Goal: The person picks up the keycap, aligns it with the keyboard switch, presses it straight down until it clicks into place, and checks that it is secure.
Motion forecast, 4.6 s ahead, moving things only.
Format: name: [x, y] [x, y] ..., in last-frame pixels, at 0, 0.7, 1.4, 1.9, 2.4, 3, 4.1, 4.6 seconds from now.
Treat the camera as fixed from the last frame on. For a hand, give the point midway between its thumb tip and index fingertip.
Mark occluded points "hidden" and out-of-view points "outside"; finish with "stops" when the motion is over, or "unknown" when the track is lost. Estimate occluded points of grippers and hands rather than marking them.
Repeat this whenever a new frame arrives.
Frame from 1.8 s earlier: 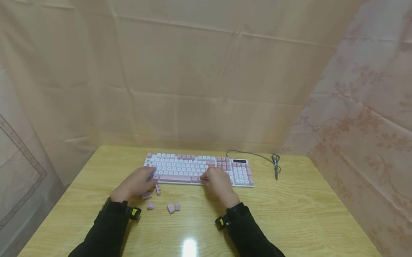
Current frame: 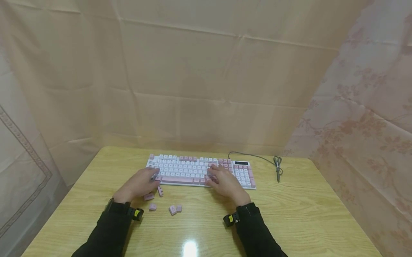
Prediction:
small square pink keycap: [180, 208] [180, 208] [180, 208] [180, 208] [179, 208] [180, 205] [178, 198] [178, 198]
left hand: [160, 175] [163, 174] [179, 178] [185, 200] [180, 212] [181, 207] [179, 198] [179, 200]

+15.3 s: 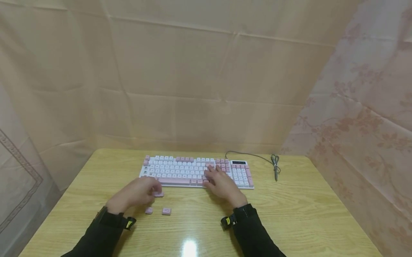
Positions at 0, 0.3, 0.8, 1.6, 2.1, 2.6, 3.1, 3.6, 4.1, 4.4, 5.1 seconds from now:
long pink keycap: [159, 194] [159, 195] [158, 195] [152, 186] [145, 172] [146, 176] stops
left hand: [159, 195] [160, 197] [160, 198] [154, 187] [145, 173] [147, 177] [147, 176] [147, 177] [148, 176] [144, 179] [143, 180]

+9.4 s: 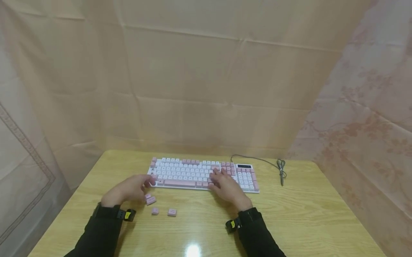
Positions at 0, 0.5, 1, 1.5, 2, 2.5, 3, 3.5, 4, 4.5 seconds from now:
short pink keycap: [147, 196] [147, 196] [147, 196] [148, 197] [149, 195] [148, 194] [149, 195] [149, 195] [148, 194] [148, 188]

